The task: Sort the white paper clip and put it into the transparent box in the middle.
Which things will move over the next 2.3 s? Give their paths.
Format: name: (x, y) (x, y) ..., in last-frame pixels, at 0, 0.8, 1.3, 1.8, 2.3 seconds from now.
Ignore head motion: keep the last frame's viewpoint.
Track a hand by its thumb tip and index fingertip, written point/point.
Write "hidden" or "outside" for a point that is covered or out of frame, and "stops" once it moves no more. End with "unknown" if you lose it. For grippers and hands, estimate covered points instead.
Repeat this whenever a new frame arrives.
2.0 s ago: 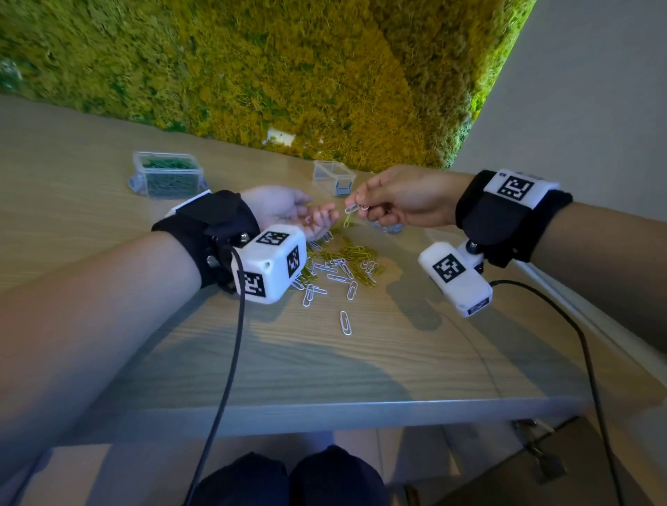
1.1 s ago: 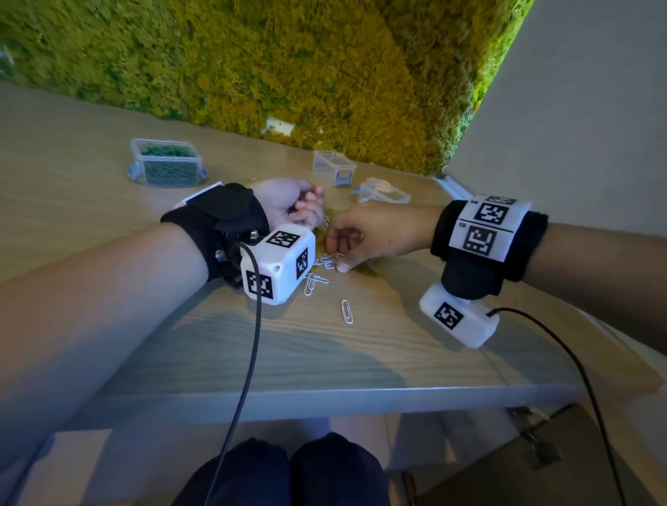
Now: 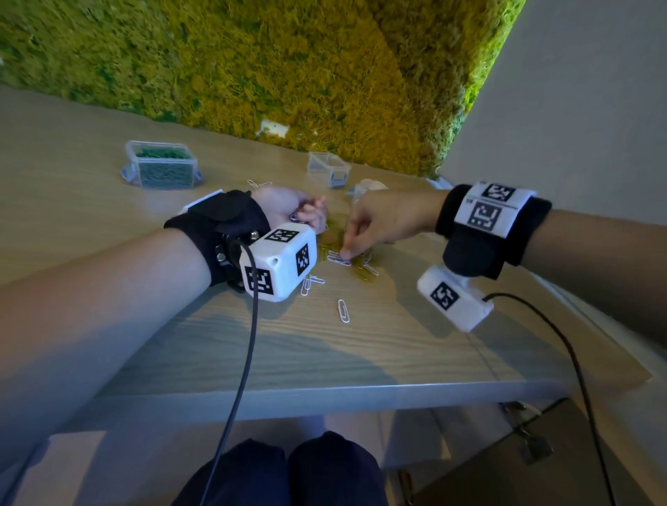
bunch of white paper clips: (298, 217) (300, 215) (308, 218) (325, 225) (303, 218)
left hand: (318, 203)/(327, 200) (312, 204)/(324, 196) (315, 202)/(335, 204) (332, 206)/(357, 222) (322, 207)/(327, 200)
right hand: (343, 253)/(353, 251) (373, 259)/(368, 247) (374, 252)/(372, 250) (354, 186)/(352, 185) (371, 250)/(369, 246)

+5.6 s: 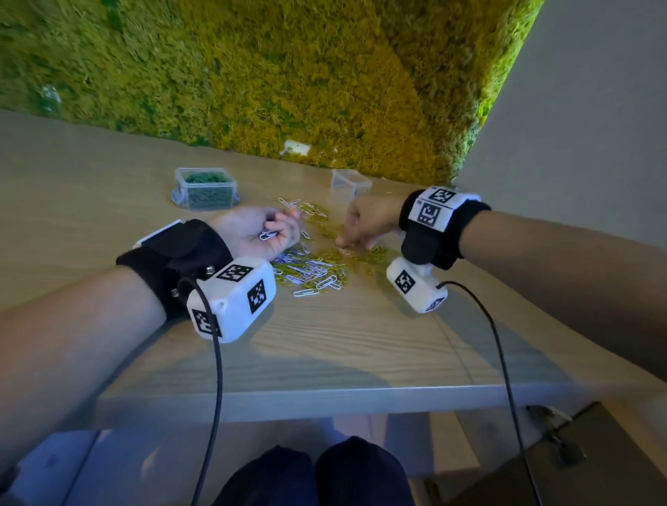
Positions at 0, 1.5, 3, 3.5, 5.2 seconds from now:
bunch of white paper clips: (268, 234) (262, 235) (230, 212) (232, 212) (245, 215)
left hand: (287, 215)/(291, 212) (285, 211)/(283, 209) (229, 189)/(247, 189) (240, 194)/(252, 190) (245, 189)/(263, 199)
right hand: (336, 242)/(355, 241) (346, 249)/(355, 250) (307, 223)/(315, 224) (286, 229)/(280, 216) (268, 184)/(279, 193)

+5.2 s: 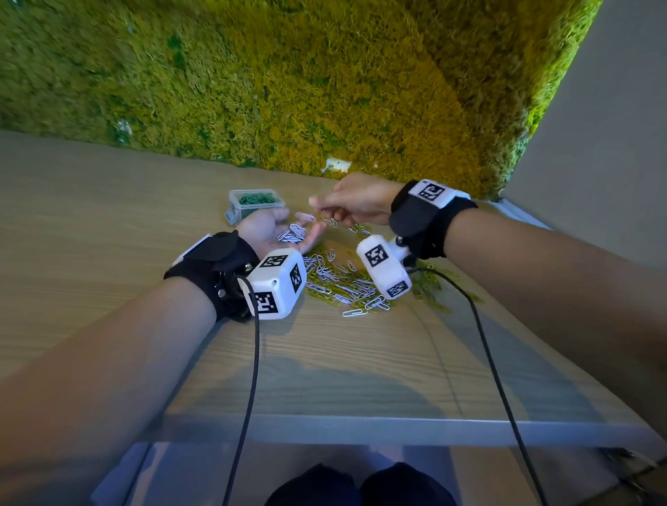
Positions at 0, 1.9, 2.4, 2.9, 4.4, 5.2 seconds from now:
bunch of white paper clips: (293, 234) hidden (468, 200) hidden hidden hidden
bunch of white paper clips: hidden hidden hidden hidden (337, 235) (315, 237)

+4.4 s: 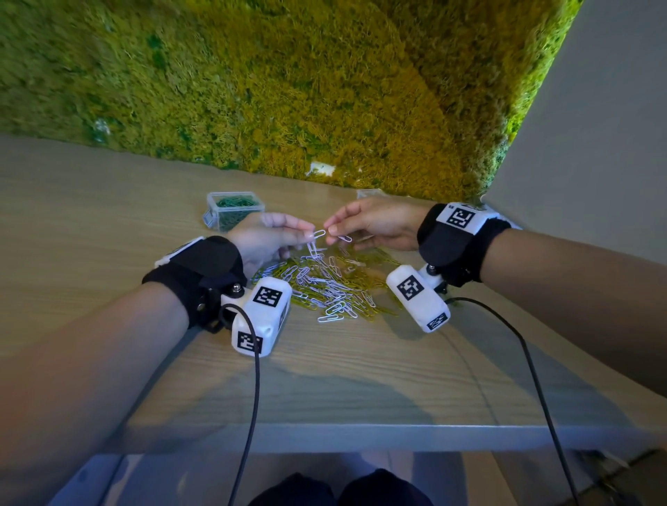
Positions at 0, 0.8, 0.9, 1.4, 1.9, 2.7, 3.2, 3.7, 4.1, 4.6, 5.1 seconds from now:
bunch of white paper clips: (316, 239) (294, 240) (291, 240) (277, 241) (278, 240) (280, 239) (287, 242) (276, 233) (293, 245) (277, 243) (267, 242)
yellow paper clip: hidden hidden hidden hidden hidden (352, 240) (335, 231) hidden hidden hidden hidden
left hand: (313, 238)/(314, 231) (285, 211)/(289, 216) (286, 216)/(292, 217) (294, 213)/(310, 220) (284, 217)/(287, 217) (288, 211)/(308, 221) (299, 223)/(317, 229) (289, 218)/(285, 223) (301, 219)/(328, 237) (291, 224)/(292, 221) (287, 221)/(291, 217)
right hand: (329, 231)/(325, 227) (335, 238)/(323, 248) (327, 236)/(319, 243) (321, 216)/(316, 204) (311, 261)/(314, 250) (336, 234)/(326, 225) (325, 222)/(313, 208) (357, 268)/(360, 264) (333, 212)/(332, 216) (335, 261)/(332, 257) (333, 248)/(323, 252)

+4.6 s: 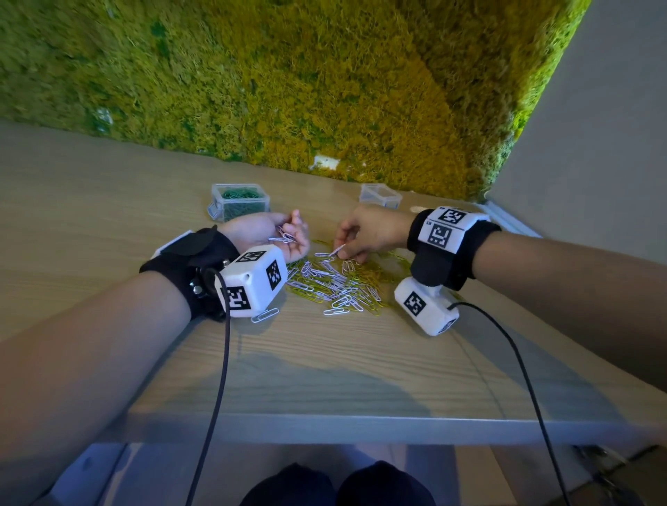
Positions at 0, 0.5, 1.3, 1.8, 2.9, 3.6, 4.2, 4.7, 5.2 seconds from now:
left hand: (297, 216)/(299, 214) (292, 213)/(297, 209) (281, 201)/(307, 210) (297, 212)/(315, 212) (298, 212)/(295, 215) (296, 214)/(290, 215) (293, 212)/(311, 214) (276, 205)/(271, 205) (246, 199)/(255, 194)
right hand: (340, 254)/(337, 250) (338, 242)/(328, 245) (333, 234)/(344, 239) (346, 223)/(358, 230) (353, 250)/(355, 251) (347, 252)/(359, 255) (312, 197)/(315, 196) (342, 249)/(343, 254) (332, 270)/(323, 256)

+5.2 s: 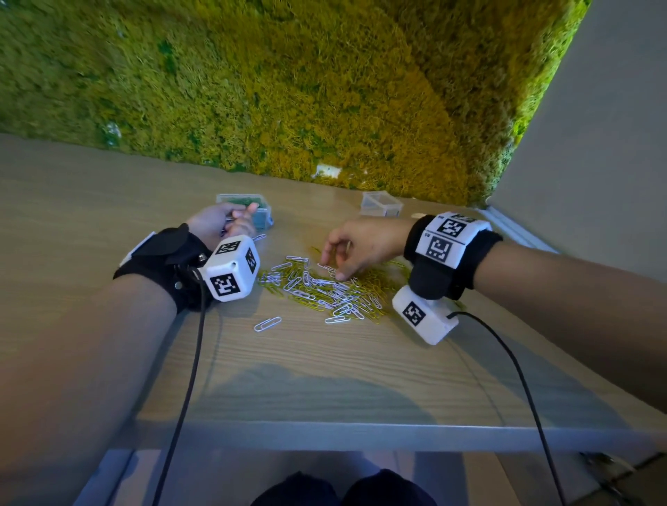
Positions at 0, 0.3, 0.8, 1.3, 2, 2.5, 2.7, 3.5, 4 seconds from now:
bunch of white paper clips: hidden hidden hidden (256, 217) (251, 223) (247, 227) (251, 229) (223, 217) (225, 223)
left hand: (249, 209)/(258, 205) (252, 224)/(243, 223) (253, 235)/(258, 241) (286, 222)/(259, 232) (281, 244)/(257, 255) (257, 206)/(259, 208) (256, 209)/(273, 208) (236, 209)/(228, 205) (233, 209)/(226, 205)
right hand: (334, 278)/(325, 264) (330, 271)/(325, 266) (330, 250)/(325, 250) (336, 277)/(336, 273) (315, 258)/(304, 248) (317, 263)/(318, 262) (316, 257)/(327, 262) (285, 257)/(271, 236) (266, 250)/(273, 244)

